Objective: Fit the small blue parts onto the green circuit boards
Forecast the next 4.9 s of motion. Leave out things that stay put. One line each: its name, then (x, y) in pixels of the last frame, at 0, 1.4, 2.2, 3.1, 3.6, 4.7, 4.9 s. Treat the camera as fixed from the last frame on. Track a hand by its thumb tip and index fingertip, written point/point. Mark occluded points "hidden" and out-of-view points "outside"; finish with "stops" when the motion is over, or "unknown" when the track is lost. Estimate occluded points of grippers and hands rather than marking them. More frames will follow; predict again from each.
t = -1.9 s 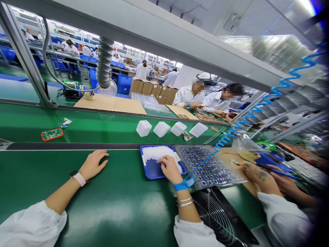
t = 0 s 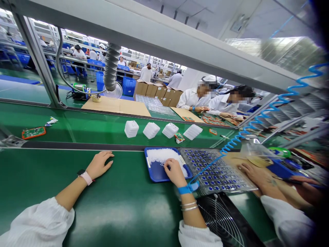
left hand: (113, 161)/(114, 156) (113, 161)/(115, 156) (112, 161)/(114, 156) (113, 161)/(115, 156) (113, 161)/(115, 156) (130, 150)/(131, 146) (145, 145)/(147, 143)

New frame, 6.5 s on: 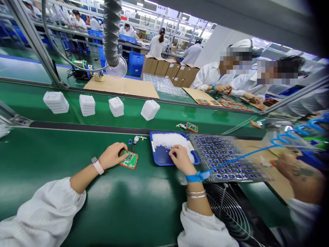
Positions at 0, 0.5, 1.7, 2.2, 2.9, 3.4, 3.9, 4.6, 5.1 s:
green circuit board with orange rim: (130, 160) (117, 170) (110, 172) (121, 165) (109, 170) (114, 170) (118, 171) (114, 115) (108, 114)
green circuit board with orange rim: (192, 127) (192, 127) (192, 127) (192, 127) (192, 127) (192, 127) (192, 127) (192, 127) (144, 123)
left hand: (128, 155)/(127, 152) (132, 174)/(131, 160) (131, 159)/(131, 162) (130, 177)/(131, 158) (132, 159)/(133, 162) (131, 162)/(132, 165) (129, 182)/(136, 163) (128, 119)/(128, 115) (149, 125)/(145, 127)
right hand: (170, 153)/(169, 155) (145, 156)/(144, 159) (134, 160)/(134, 163) (170, 150)/(170, 153) (138, 159)/(137, 162) (134, 163)/(135, 166) (149, 156)/(141, 167) (156, 156)/(153, 159) (171, 146)/(169, 146)

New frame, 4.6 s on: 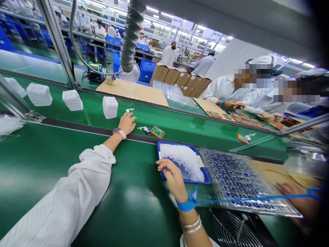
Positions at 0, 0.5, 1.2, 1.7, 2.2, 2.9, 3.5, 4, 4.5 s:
green circuit board with orange rim: (158, 132) (154, 131) (141, 160) (132, 176) (130, 183) (134, 181) (136, 177) (133, 179) (132, 180)
left hand: (136, 124)/(137, 120) (157, 133)/(152, 135) (136, 151)/(135, 149) (134, 181)/(140, 164) (139, 170)/(140, 172) (138, 169)/(138, 168) (138, 171)/(137, 169) (139, 167)/(140, 169) (140, 170)/(140, 172)
right hand: (164, 169)/(160, 172) (181, 161)/(178, 159) (182, 165)/(181, 168) (171, 163)/(169, 165) (142, 170)/(141, 173) (150, 166)/(149, 169) (180, 164)/(180, 168) (155, 166)/(153, 169) (142, 170)/(142, 173)

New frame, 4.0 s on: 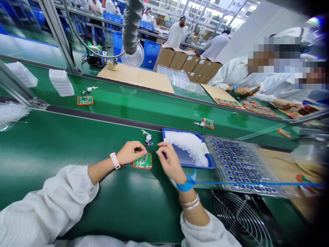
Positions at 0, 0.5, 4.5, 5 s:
green circuit board with orange rim: (143, 161) (141, 162) (70, 94) (70, 94)
right hand: (161, 152)/(159, 154) (148, 155)/(147, 158) (171, 148)/(168, 149) (171, 148)/(167, 149)

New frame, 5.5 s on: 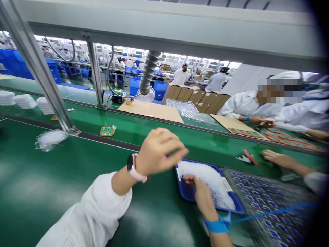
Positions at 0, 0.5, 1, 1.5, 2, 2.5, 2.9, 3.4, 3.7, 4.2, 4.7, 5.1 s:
green circuit board with orange rim: (165, 140) (162, 139) (156, 139) (151, 137) (141, 134) (157, 160) (153, 188) (153, 195) stops
left hand: (182, 150)/(179, 152) (161, 142)/(158, 139) (155, 138)/(153, 138) (151, 138)/(148, 135) (144, 138)/(139, 132) (156, 167)/(156, 156) (149, 198)/(156, 183) (157, 188)/(157, 189) (157, 189)/(156, 192) (153, 188)/(154, 190) stops

